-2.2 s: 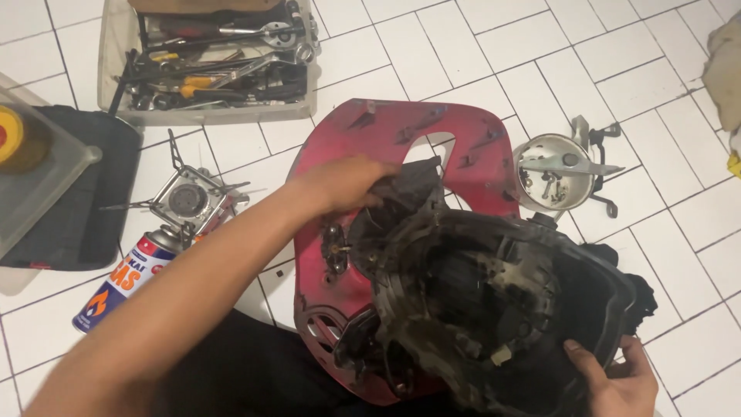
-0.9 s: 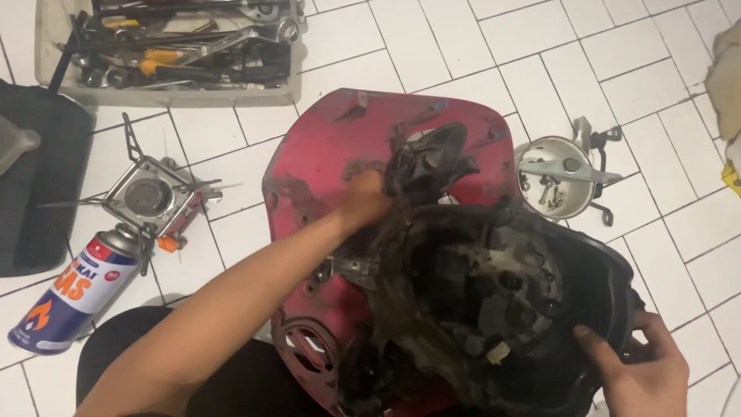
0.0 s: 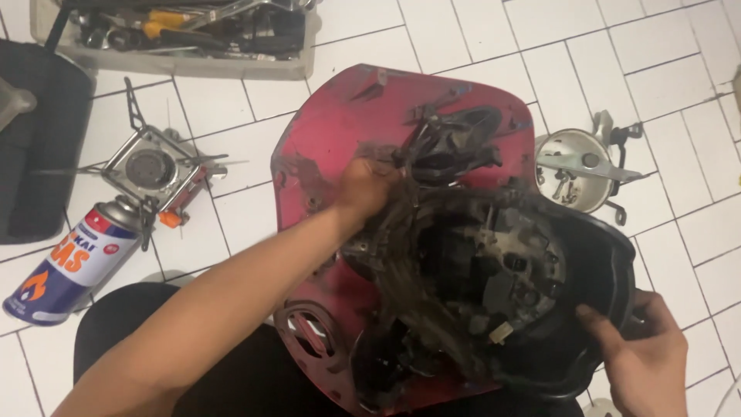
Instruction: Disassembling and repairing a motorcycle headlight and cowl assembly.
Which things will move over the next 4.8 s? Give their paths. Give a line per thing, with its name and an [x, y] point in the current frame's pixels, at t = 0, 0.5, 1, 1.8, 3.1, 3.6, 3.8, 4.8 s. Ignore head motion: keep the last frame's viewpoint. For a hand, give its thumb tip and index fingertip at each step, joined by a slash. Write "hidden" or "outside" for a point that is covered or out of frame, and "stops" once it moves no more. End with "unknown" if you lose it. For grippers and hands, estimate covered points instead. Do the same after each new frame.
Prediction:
red motorcycle cowl: [376, 226] [376, 226] [374, 237] [360, 219] [395, 209] [400, 211] [398, 210] [392, 208]
black headlight assembly: [492, 276] [470, 260] [465, 256] [433, 238] [432, 228] stops
left hand: [402, 171]/[403, 179] [391, 174]/[381, 184] [355, 109]/[303, 66] [313, 108]/[303, 106] [317, 98]/[304, 105] stops
right hand: [585, 313]/[605, 306] [566, 276]/[580, 264] [556, 265]/[568, 249] [467, 142]/[517, 109] [447, 137]/[551, 115] [476, 124]/[545, 117] [472, 127]/[541, 120] [458, 139]/[538, 132]

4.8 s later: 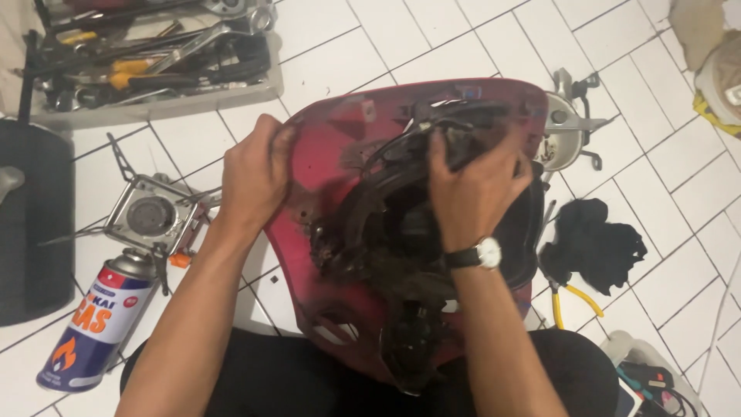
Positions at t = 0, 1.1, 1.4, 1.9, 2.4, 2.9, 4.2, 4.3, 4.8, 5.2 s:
red motorcycle cowl: [388, 226] [401, 220] [422, 227] [416, 224] [412, 229] [412, 231] [423, 236] stops
black headlight assembly: [423, 232] [440, 226] [451, 229] [453, 224] [439, 228] [449, 230] [456, 230] stops
black cloth rag: [593, 246] [593, 246] [593, 246] [593, 246] [593, 246] [593, 246] [593, 246] [593, 246] [593, 246] [568, 242]
left hand: [292, 127]/[281, 138] [287, 123]/[277, 135] [288, 127]/[279, 137] [280, 123]/[273, 134] [286, 118]/[278, 129] [287, 109]/[281, 117] [305, 217]/[286, 185] [315, 249]/[297, 222] [350, 312]/[342, 286] [397, 305]/[405, 272]
right hand: [436, 141]/[510, 121] [540, 147]/[555, 138] [498, 151]/[500, 154] [498, 141]/[510, 158] [491, 145]/[501, 150] [518, 120]/[504, 138] [553, 232]/[557, 218] [567, 232]/[570, 222] [587, 233]/[608, 212] [574, 243]/[614, 226]

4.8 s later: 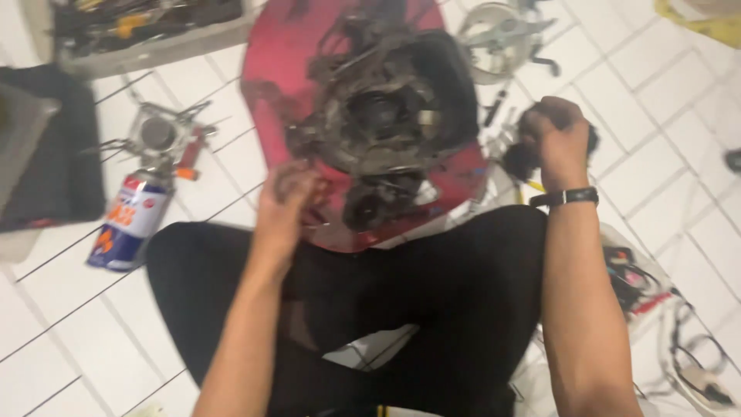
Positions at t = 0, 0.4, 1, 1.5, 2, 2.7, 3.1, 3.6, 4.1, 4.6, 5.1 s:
red motorcycle cowl: [357, 110] [357, 110] [357, 110] [357, 110] [357, 110] [357, 110] [357, 110] [357, 110] [357, 110] [349, 127] [368, 151]
black headlight assembly: [388, 107] [388, 107] [388, 107] [388, 107] [388, 107] [388, 107] [388, 107] [388, 107] [388, 107] [381, 116] [399, 130]
black cloth rag: [542, 148] [535, 149] [628, 128] [628, 128] [590, 174] [602, 98] [590, 127] [602, 146] stops
left hand: [309, 181]/[305, 167] [321, 137]/[340, 132] [612, 94]/[631, 104] [610, 94]/[626, 105] [652, 84]/[625, 60] [557, 122]/[557, 110] [494, 12]/[496, 10] [355, 23]/[351, 15] outside outside [347, 39]/[343, 14]
right hand: [533, 122]/[551, 100] [539, 148]/[577, 127] [619, 124]/[620, 121] [631, 124]/[627, 123] [615, 146]/[598, 140] [594, 90]/[624, 77] [568, 138]/[610, 106] [487, 142]/[481, 133] [492, 175]/[485, 162] [431, 11]/[435, 1] [363, 24]/[359, 14]

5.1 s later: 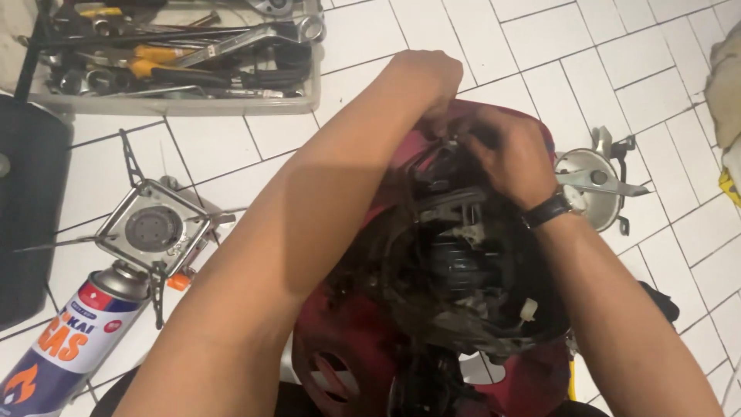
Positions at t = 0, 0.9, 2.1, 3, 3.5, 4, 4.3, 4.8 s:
red motorcycle cowl: [417, 272] [418, 268] [441, 260] stops
black headlight assembly: [463, 261] [463, 261] [490, 259] stops
long screwdriver: [592, 339] [592, 339] [592, 339] [592, 339] [684, 274] outside [658, 75] [644, 75]
left hand: [430, 139]/[430, 106] [439, 141]/[433, 107] [430, 150]/[434, 107] [461, 136]/[480, 91] [455, 131]/[451, 114] [466, 117]/[461, 114] stops
right hand: [464, 138]/[461, 125] [465, 135]/[457, 123] [668, 335]/[689, 328] [571, 327]/[583, 312] [561, 321]/[546, 304] outside outside/[690, 62] outside/[676, 53]

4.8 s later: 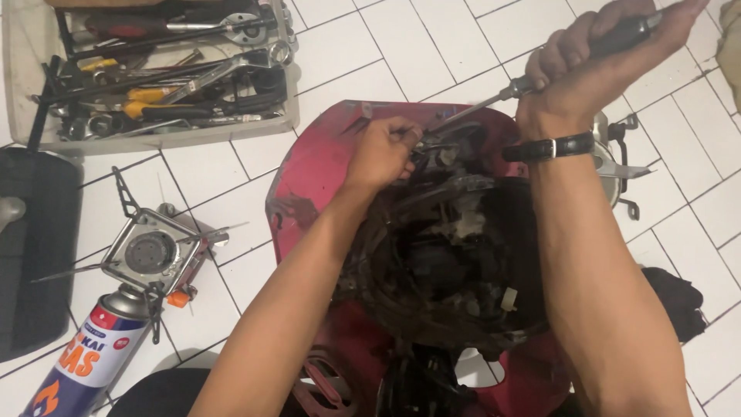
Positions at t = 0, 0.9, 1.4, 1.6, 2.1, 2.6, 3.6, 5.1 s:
long screwdriver: [535, 81] [526, 64] [535, 69] [528, 67] [526, 71] [525, 85] [509, 96] [513, 92]
left hand: [420, 130]/[421, 130] [403, 111]/[403, 64] [403, 141]/[416, 120] [404, 140]/[416, 120] [390, 159]/[402, 120] [392, 146]/[408, 117] [394, 147]/[407, 121] [396, 143]/[397, 123]
right hand: [686, 39]/[595, 49] [597, 25]/outside [589, 25]/[588, 25] [582, 44]/[585, 24] [590, 48]/[596, 47] [589, 51]/[588, 53] [594, 100]/[556, 73] [579, 96]/[555, 65]

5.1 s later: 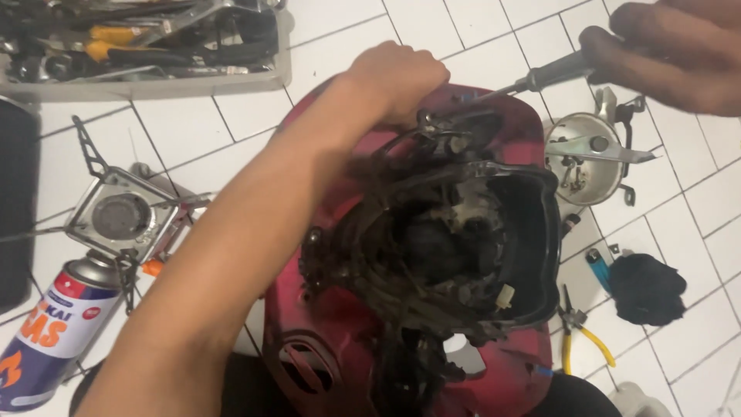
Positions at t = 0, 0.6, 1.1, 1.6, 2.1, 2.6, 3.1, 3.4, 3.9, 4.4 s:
red motorcycle cowl: [405, 257] [403, 258] [411, 263] [424, 264] [426, 267] [424, 264] [425, 265] [418, 263] [416, 272] [409, 257]
long screwdriver: [553, 73] [559, 97] [552, 91] [571, 93] [557, 95] [547, 94] [559, 87] [555, 120] [650, 198] [598, 229]
left hand: [412, 120]/[415, 97] [409, 116]/[424, 96] [419, 120]/[428, 97] [441, 121]/[440, 105] [432, 127]/[442, 105] [442, 119]/[440, 104] [442, 119]/[443, 101] [431, 122]/[437, 99] [427, 142]/[436, 122] [435, 87]/[434, 14]
right hand: [616, 81]/[596, 45] [597, 91]/[619, 102] [576, 113]/[589, 75] [591, 128]/[592, 70] [559, 112]/[609, 89] [604, 97]/[651, 77] [575, 116]/[651, 93] [578, 130]/[629, 124] [658, 226]/[648, 264] [555, 257]/[557, 256]

